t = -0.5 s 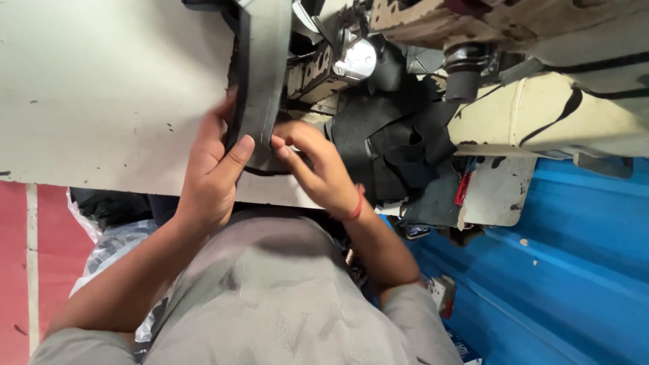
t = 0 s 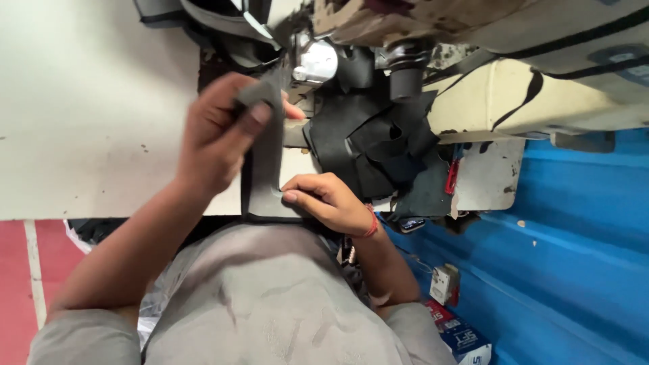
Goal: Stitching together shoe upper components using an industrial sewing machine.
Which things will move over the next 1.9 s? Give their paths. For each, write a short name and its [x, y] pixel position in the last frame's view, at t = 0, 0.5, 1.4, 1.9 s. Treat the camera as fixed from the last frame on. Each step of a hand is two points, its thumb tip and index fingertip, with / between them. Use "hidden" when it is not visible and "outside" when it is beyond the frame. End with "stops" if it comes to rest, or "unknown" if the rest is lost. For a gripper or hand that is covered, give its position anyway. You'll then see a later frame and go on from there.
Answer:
grey shoe upper piece with black edging: [265, 154] [274, 143] [283, 74] [285, 80]
left hand: [266, 110]/[271, 111] [284, 89]/[275, 61] [279, 109]/[272, 90] [275, 24]/[274, 13]
right hand: [289, 196]/[286, 199] [290, 196]/[285, 201] [320, 108]/[319, 119] [299, 87]/[293, 93]

